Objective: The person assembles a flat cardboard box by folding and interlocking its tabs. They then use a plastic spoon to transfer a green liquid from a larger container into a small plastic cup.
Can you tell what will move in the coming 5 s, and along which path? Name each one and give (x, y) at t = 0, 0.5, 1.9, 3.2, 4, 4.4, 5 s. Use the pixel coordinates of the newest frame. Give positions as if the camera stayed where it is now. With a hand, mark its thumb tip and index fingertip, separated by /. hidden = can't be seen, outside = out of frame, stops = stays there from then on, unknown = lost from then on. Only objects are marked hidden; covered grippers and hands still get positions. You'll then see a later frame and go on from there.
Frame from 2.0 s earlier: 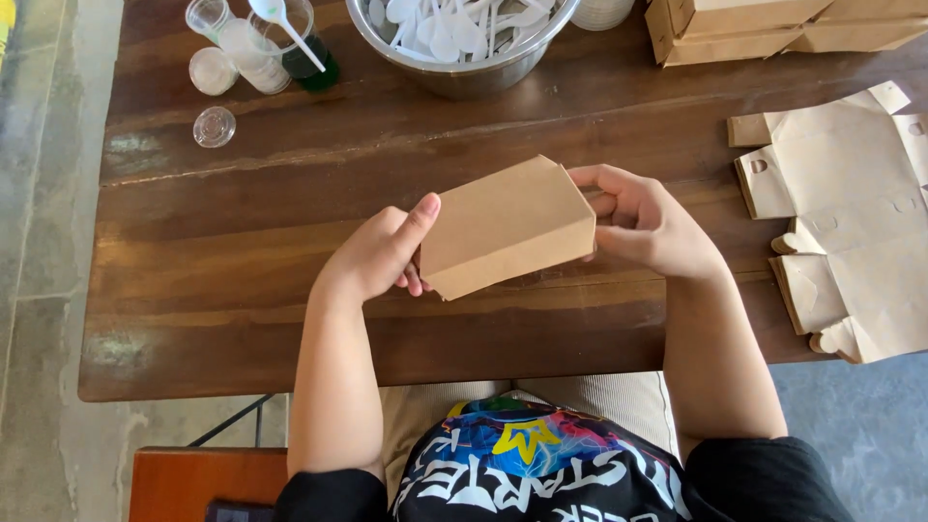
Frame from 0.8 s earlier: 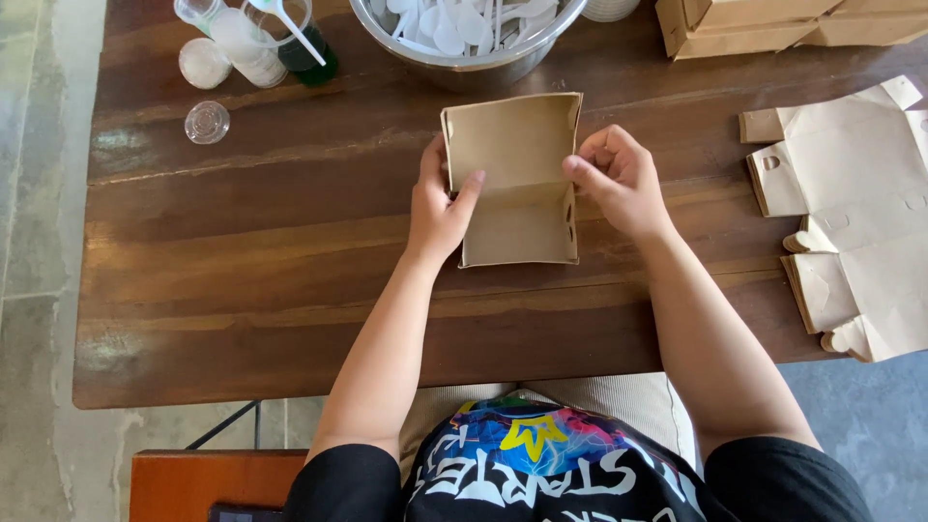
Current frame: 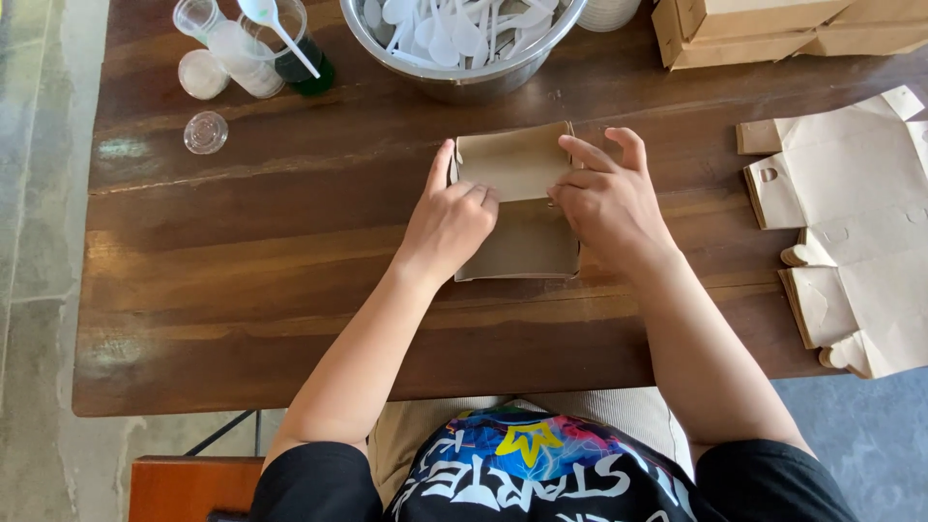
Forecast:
brown cardboard clamshell box: (516, 202) (548, 188) (658, 175) stops
small clear plastic cup: (202, 22) (202, 22) (202, 22) (136, 48) (200, 136) (205, 124) (215, 129)
small clear plastic cup: (197, 15) (197, 15) (197, 15) (126, 29) (121, 68) (230, 4) (210, 13)
left hand: (480, 196)/(486, 198) (509, 177)/(508, 194) (319, 150)/(312, 129) (214, 118)/(134, 125) (214, 117)/(144, 111) (216, 109)/(153, 98) (226, 115)/(170, 103)
right hand: (553, 191)/(556, 199) (592, 171)/(591, 185) (542, 59)/(542, 12) (159, 78)/(114, 48) (131, 76)/(95, 51) (254, 22)/outside outside

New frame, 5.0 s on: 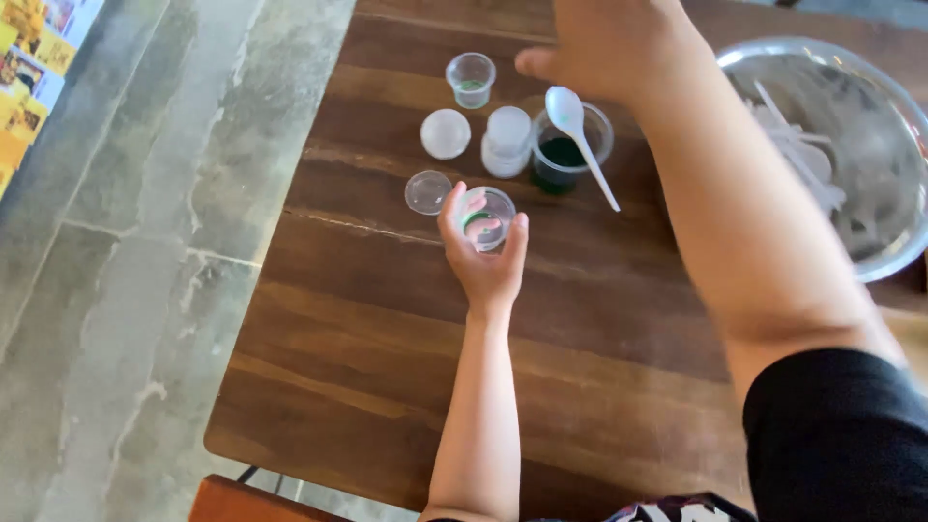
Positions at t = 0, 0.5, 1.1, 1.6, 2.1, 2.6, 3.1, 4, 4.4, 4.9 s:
small clear plastic cup: (484, 219) (525, 224) (530, 176) (531, 160) (545, 148) (512, 158) (510, 161) (530, 149) stops
white plastic spoon: (580, 139) (587, 128) (586, 144) (575, 152) (581, 143) (574, 153) (571, 155) (591, 132) (573, 136) (559, 152)
left hand: (515, 217)/(458, 186) (545, 225)/(486, 193) (555, 181)/(490, 154) (553, 172)/(485, 136) (553, 168)/(486, 120) (525, 171)/(465, 125) (531, 176)/(473, 122) (544, 166)/(490, 124) (544, 168)/(492, 121) (537, 174)/(494, 119)
right hand: (518, 68)/(568, 31) (612, 166)/(625, 151) (640, 148)/(619, 147) (602, 143)/(593, 148) (627, 122)/(613, 137) (612, 153)/(606, 153) (610, 167)/(609, 153) (639, 152)/(628, 159) (630, 153)/(622, 161) (612, 162)/(607, 169)

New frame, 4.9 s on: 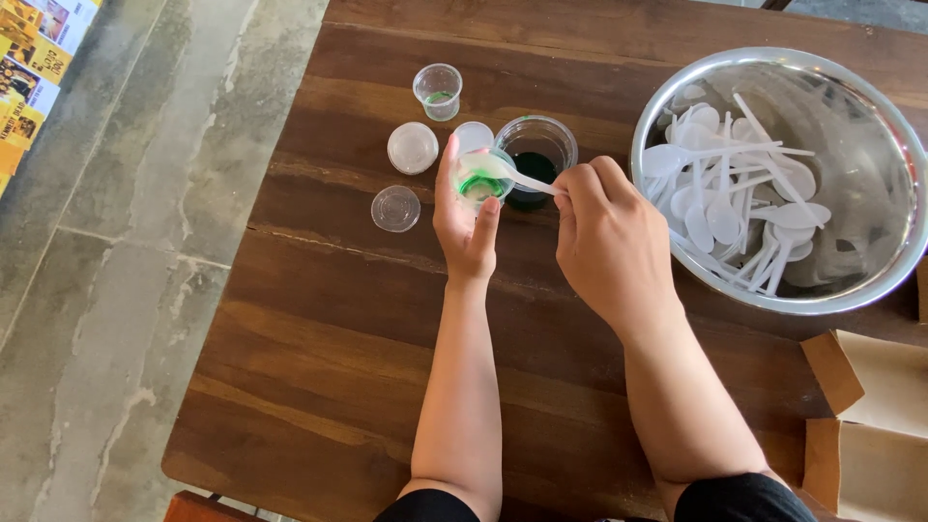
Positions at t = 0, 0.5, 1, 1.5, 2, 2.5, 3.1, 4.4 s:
white plastic spoon: (515, 177) (510, 178) (519, 161) (561, 157) (531, 173) (542, 167) (547, 162) (513, 178)
right hand: (567, 190)/(562, 197) (566, 184)/(560, 199) (581, 178)/(571, 184) (617, 165)/(607, 167) (566, 178)/(565, 159) (588, 180)/(588, 184) (597, 186)/(588, 189) (567, 195)/(559, 202)

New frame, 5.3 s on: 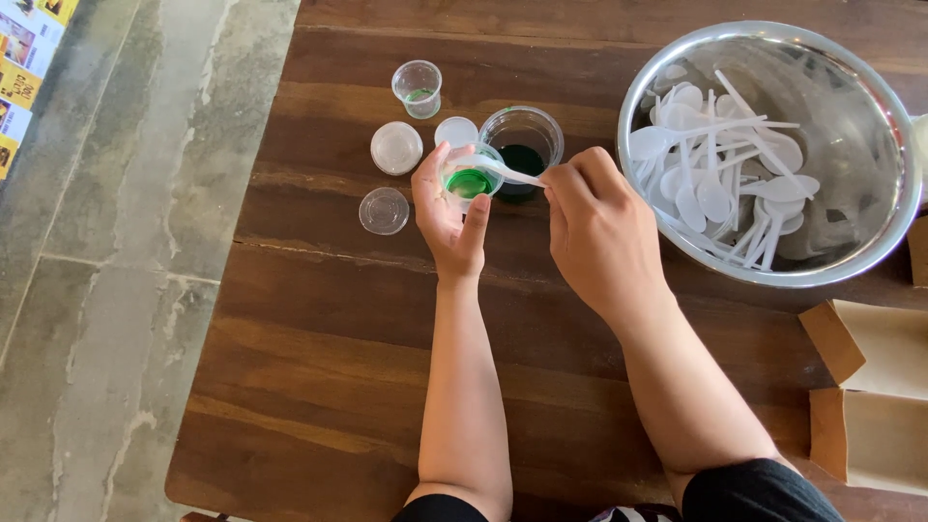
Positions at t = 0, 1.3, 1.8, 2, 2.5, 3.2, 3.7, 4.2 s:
white plastic spoon: (502, 171) (531, 154) (523, 162) (526, 162) (531, 158) (535, 143) (501, 162) (495, 168)
right hand: (557, 181)/(547, 188) (578, 162)/(566, 159) (558, 173)/(561, 166) (569, 172)/(571, 177) (579, 176)/(572, 188) (592, 169)/(581, 179) (553, 181)/(549, 188) (547, 181)/(544, 185)

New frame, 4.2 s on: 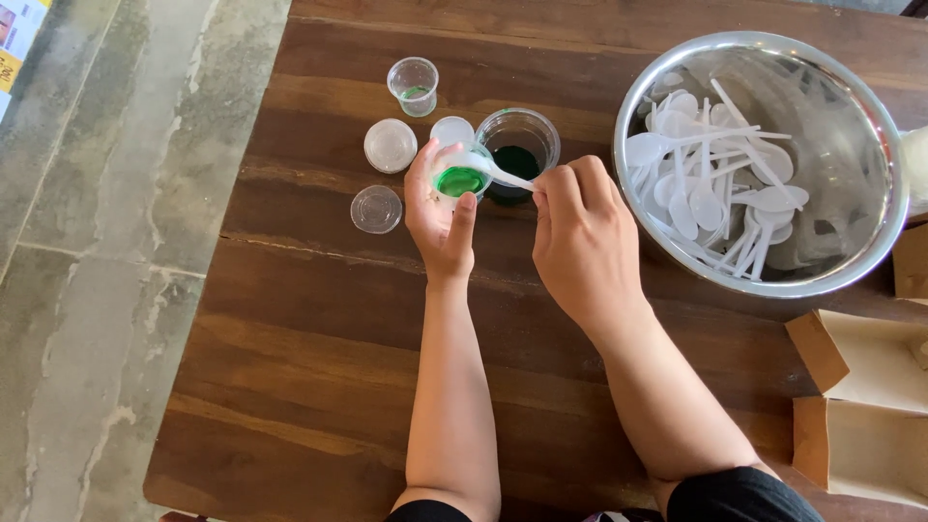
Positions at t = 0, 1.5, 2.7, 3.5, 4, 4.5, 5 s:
white plastic spoon: (493, 171) (532, 152) (537, 149) (502, 167) (501, 168) stops
right hand: (546, 186)/(542, 190) (578, 165)/(570, 159) (593, 173)/(584, 183) (561, 183)/(556, 191) (556, 182)/(556, 190) (555, 181)/(554, 195) (554, 187)/(553, 205)

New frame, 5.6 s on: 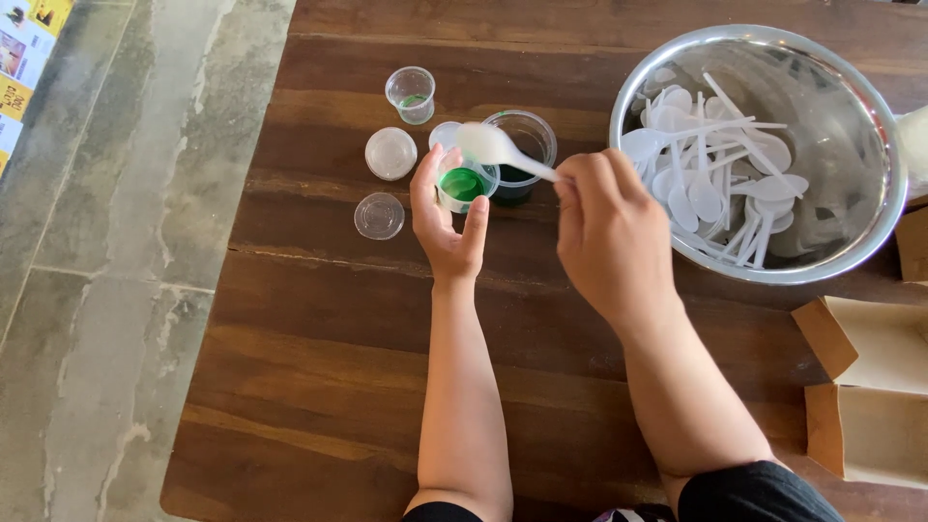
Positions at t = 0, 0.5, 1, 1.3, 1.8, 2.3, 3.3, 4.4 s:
white plastic spoon: (515, 157) (534, 160) (518, 167) (523, 167) (534, 157) (510, 164) (501, 169) (522, 138)
right hand: (567, 178)/(566, 186) (571, 174)/(563, 166) (563, 178)/(559, 177) (572, 181)/(561, 186) (585, 176)/(574, 181) (573, 184)/(562, 188) (554, 184)/(548, 188) (589, 163)/(579, 165)

